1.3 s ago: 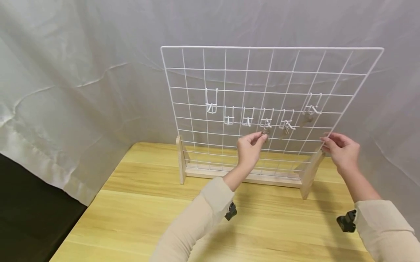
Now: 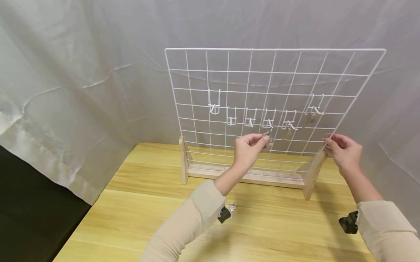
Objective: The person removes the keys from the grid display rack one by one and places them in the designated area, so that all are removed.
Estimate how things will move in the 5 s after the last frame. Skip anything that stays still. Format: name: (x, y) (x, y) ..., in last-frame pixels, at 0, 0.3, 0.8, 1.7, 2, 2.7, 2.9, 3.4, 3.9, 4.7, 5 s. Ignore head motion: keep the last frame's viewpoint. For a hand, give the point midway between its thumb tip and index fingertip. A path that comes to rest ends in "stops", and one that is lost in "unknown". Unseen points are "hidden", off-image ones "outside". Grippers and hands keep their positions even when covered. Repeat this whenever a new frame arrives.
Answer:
silver key on a ring: (268, 138) (269, 138) (269, 150) (261, 175) (259, 181) (254, 193) (253, 197) (251, 204) (248, 208) stops
left hand: (269, 137) (270, 137) (271, 147) (263, 172) (260, 177) (255, 189) (254, 194) (250, 201) (248, 204) (248, 204) (248, 208)

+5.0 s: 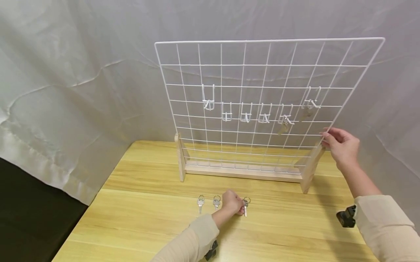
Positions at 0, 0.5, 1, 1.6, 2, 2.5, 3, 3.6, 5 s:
silver key on a ring: (285, 127) (285, 127) (285, 127) (285, 127) (285, 127) (285, 127) (285, 127) (285, 127) (292, 134)
left hand: (246, 204) (245, 205) (244, 201) (256, 169) (266, 155) (275, 142) (277, 133) (285, 129) (292, 133)

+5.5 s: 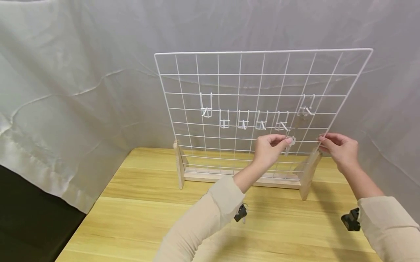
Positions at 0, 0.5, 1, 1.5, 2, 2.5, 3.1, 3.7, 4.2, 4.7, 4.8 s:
silver key on a ring: (291, 142) (286, 152) (279, 164) (271, 180) (264, 189) (262, 204) (262, 214) stops
left hand: (290, 140) (286, 149) (281, 161) (272, 176) (266, 187) (263, 202) (262, 212) (261, 214) (260, 216) (256, 211) (257, 208)

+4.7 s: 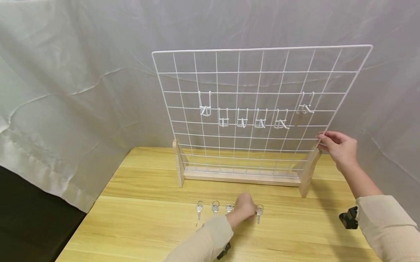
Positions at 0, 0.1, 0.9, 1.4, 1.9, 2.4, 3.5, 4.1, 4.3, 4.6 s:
silver key on a ring: (301, 116) (301, 116) (301, 116) (301, 116) (301, 116) (302, 117) (314, 124) (314, 121) (317, 119) (320, 121)
left hand: (256, 209) (257, 206) (274, 165) (295, 148) (302, 131) (305, 120) (315, 122) (317, 122) (318, 119) (320, 119)

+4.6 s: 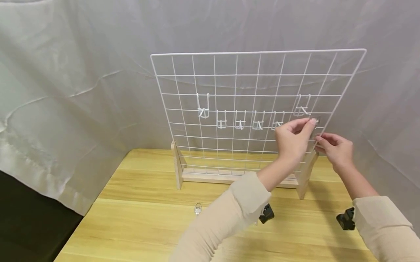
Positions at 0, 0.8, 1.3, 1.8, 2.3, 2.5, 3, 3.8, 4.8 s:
silver key on a ring: (316, 122) (305, 157) (291, 176) (284, 185) (279, 201) (278, 205) (274, 210) (272, 213) (272, 215)
left hand: (316, 120) (305, 156) (293, 171) (286, 180) (279, 196) (278, 202) (273, 206) (271, 212) (268, 213)

